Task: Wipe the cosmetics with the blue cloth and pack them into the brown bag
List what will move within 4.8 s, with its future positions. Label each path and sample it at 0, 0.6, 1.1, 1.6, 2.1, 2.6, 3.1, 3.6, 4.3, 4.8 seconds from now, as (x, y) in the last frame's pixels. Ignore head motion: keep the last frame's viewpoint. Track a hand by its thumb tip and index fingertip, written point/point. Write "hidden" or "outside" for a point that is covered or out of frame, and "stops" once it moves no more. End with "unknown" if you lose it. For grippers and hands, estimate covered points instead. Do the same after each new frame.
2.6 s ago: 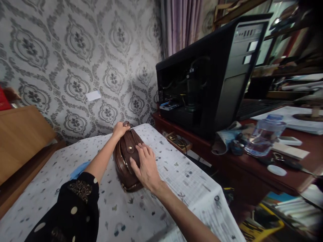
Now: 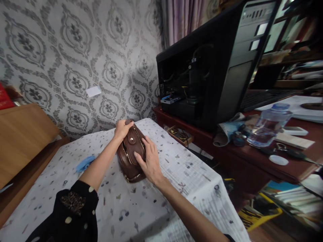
left hand: (133, 122)/(130, 127) (136, 135)/(137, 133) (131, 133)/(131, 128) (122, 137)/(125, 133) (119, 128)/(117, 132) (121, 132)/(119, 135) (135, 126)/(132, 129) (134, 126)/(131, 130) (121, 137)/(117, 142) (133, 133)/(133, 130)
right hand: (136, 152)/(141, 139) (142, 151)/(145, 137) (142, 151)/(140, 139) (140, 154)/(140, 142) (140, 155)/(140, 142) (140, 154)/(141, 142) (140, 155)/(140, 145) stops

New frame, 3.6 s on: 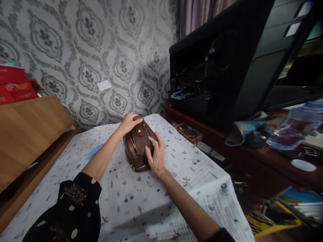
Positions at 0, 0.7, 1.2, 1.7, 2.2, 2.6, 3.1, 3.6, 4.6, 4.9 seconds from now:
left hand: (142, 120)/(139, 123) (129, 128)/(125, 133) (141, 126)/(142, 123) (144, 122)/(143, 126) (134, 128)/(134, 126) (128, 128)/(128, 133) (128, 130)/(126, 139) (147, 138)/(143, 130) (147, 139)/(145, 130) (145, 143)/(145, 130)
right hand: (147, 147)/(148, 137) (142, 149)/(148, 137) (145, 149)/(148, 139) (145, 149)/(147, 139) (146, 150)/(140, 142) (140, 151)/(139, 144) (144, 150)/(144, 141) (148, 147)/(155, 135) (151, 144)/(157, 133) (149, 146)/(158, 133)

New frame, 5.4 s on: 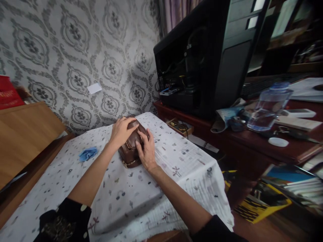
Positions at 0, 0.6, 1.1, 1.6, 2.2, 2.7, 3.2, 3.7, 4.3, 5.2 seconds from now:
left hand: (136, 125)/(135, 122) (138, 122)/(136, 126) (123, 130)/(119, 133) (120, 133)/(116, 140) (121, 130)/(118, 137) (124, 137)/(122, 131) (123, 138)/(124, 131) (122, 139)/(125, 132) (120, 129)/(116, 136) (120, 129)/(116, 137)
right hand: (137, 142)/(138, 131) (137, 142)/(137, 134) (129, 146)/(137, 133) (130, 145)/(138, 133) (133, 143)/(138, 132) (134, 142)/(139, 131) (135, 142)/(139, 130) (135, 142)/(141, 129) (135, 142)/(140, 129) (132, 150)/(124, 139)

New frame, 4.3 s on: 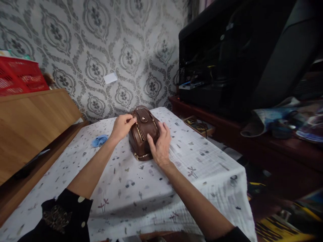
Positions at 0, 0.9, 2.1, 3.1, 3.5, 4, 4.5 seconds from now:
left hand: (135, 119)/(131, 126) (135, 120)/(131, 127) (136, 124)/(135, 130) (151, 123)/(152, 120) (152, 126)/(154, 120) (154, 118)/(150, 120) (150, 122)/(149, 119)
right hand: (149, 135)/(157, 122) (146, 142)/(138, 130) (151, 145)/(145, 132) (155, 135)/(154, 142) (157, 134)/(159, 141) (152, 137)/(159, 140) (154, 136)/(160, 140)

